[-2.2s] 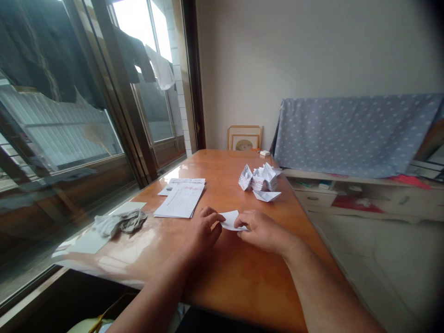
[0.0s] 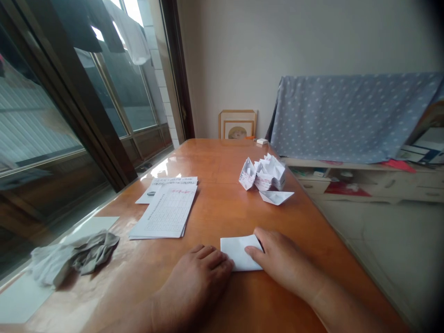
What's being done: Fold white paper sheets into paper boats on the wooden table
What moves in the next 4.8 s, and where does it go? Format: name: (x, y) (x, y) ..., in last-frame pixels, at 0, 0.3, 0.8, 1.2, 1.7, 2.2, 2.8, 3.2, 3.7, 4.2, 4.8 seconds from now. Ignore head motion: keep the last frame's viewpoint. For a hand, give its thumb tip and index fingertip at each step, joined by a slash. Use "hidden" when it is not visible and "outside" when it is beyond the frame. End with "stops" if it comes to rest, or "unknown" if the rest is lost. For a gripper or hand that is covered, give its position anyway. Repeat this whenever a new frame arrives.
left hand: (229, 275)/(233, 273) (227, 273)/(232, 273) (227, 266)/(235, 265) (228, 268)/(234, 261) (226, 264)/(229, 265) (227, 258)/(224, 271) (227, 254)/(231, 259) (226, 258)/(238, 254) (231, 256)/(236, 254) (230, 259)/(235, 256) (229, 262)/(232, 255)
right hand: (250, 247)/(261, 250) (250, 247)/(261, 251) (252, 250)/(261, 252) (252, 250)/(260, 253) (254, 244)/(264, 252) (259, 240)/(264, 247) (259, 239)/(265, 245) (259, 239)/(266, 245) (261, 240)/(264, 242) (246, 262)/(232, 245) (236, 327)/(243, 266)

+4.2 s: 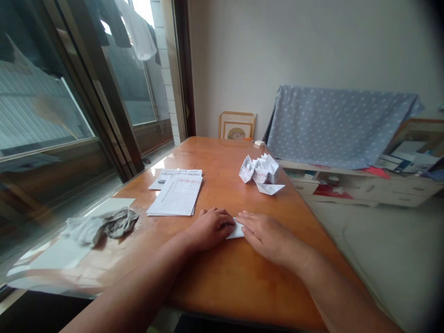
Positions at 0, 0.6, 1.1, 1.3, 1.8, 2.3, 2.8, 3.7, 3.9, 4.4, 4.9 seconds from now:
left hand: (234, 228)/(236, 228) (232, 231)/(234, 227) (230, 228)/(234, 227) (230, 228)/(233, 228) (229, 229)/(233, 228) (228, 230)/(233, 229) (229, 230)/(233, 228) (228, 230)/(233, 228) (228, 230)/(233, 228) (226, 231)/(234, 228) (224, 236)/(235, 227)
right hand: (246, 227)/(235, 218) (238, 270)/(242, 235) (230, 265)/(241, 235) (227, 268)/(237, 235) (224, 270)/(233, 238) (225, 263)/(231, 239) (226, 263)/(230, 241) (226, 268)/(228, 241) (221, 281)/(228, 241) (231, 265)/(232, 238) (228, 261)/(236, 238)

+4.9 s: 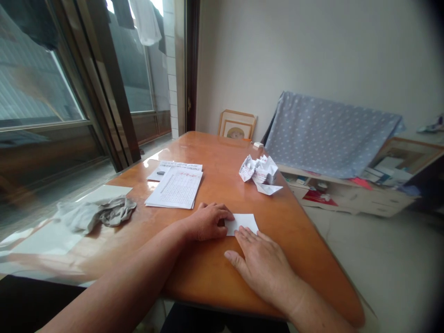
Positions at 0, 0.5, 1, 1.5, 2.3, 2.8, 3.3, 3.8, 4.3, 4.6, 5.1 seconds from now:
white paper sheet: (241, 223) (241, 224) (241, 225) (239, 224) (232, 222) (240, 224) (239, 225) (241, 224) (242, 213) (248, 222) (246, 228)
left hand: (225, 230)/(235, 223) (223, 230)/(234, 223) (229, 233)/(234, 223) (229, 233)/(234, 223) (219, 222)/(233, 209) (219, 222)/(231, 214) (219, 223)/(231, 219) (219, 223)/(232, 220) (224, 220)/(233, 213) (235, 206)/(236, 210) (243, 204)/(239, 209)
right hand: (229, 254)/(236, 233) (248, 252)/(253, 233) (254, 249)/(257, 232) (244, 229)/(244, 219) (237, 233)/(228, 228) (241, 249)/(226, 234) (258, 251)/(243, 234) (250, 237)/(244, 222) (257, 213)/(253, 220) (260, 209)/(261, 219) (254, 214)/(254, 224)

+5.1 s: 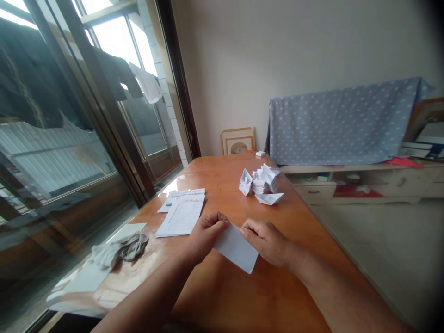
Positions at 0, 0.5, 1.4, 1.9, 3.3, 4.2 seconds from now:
white paper sheet: (237, 247) (245, 251) (246, 249) (228, 229) (239, 246) (241, 230)
left hand: (230, 223)/(227, 228) (238, 222)/(236, 229) (240, 222)/(236, 229) (218, 211)/(215, 217) (228, 218)/(227, 223) (226, 221)/(228, 219)
right hand: (243, 231)/(247, 241) (241, 227)/(248, 237) (243, 226)/(248, 235) (250, 228)/(252, 235) (242, 229)/(247, 237) (248, 216)/(245, 223)

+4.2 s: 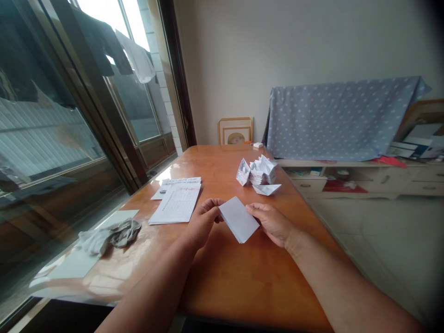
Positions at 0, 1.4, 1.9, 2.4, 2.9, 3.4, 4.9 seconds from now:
white paper sheet: (239, 219) (239, 231) (239, 232) (237, 232) (243, 232) (240, 239) (234, 238)
left hand: (223, 210)/(225, 208) (225, 216)/(224, 216) (221, 223)/(226, 225) (222, 231)/(227, 226) (237, 232)/(240, 227) (240, 232)/(235, 227) (228, 232)/(236, 218)
right hand: (247, 205)/(242, 213) (251, 225)/(241, 211) unknown

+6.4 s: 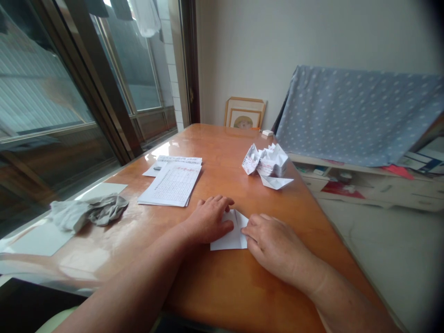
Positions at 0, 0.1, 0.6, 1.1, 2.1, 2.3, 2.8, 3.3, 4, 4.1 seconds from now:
white paper sheet: (234, 234) (234, 234) (238, 234) (239, 235) (237, 234) (239, 236) (245, 236) stops
left hand: (228, 223)/(235, 208) (230, 224)/(235, 208) (238, 225)/(238, 216) (240, 227)/(237, 216) (240, 227)/(234, 211) (240, 227)/(239, 208) (240, 229)/(241, 209) (241, 229)/(242, 219) stops
right hand: (248, 235)/(248, 242) (249, 235)/(248, 243) (256, 240)/(252, 247) (254, 235)/(249, 240) (246, 224)/(238, 217) (244, 223)/(235, 217) (248, 224)/(238, 221) (257, 227)/(244, 224) (273, 241)/(262, 237) (275, 243)/(265, 240)

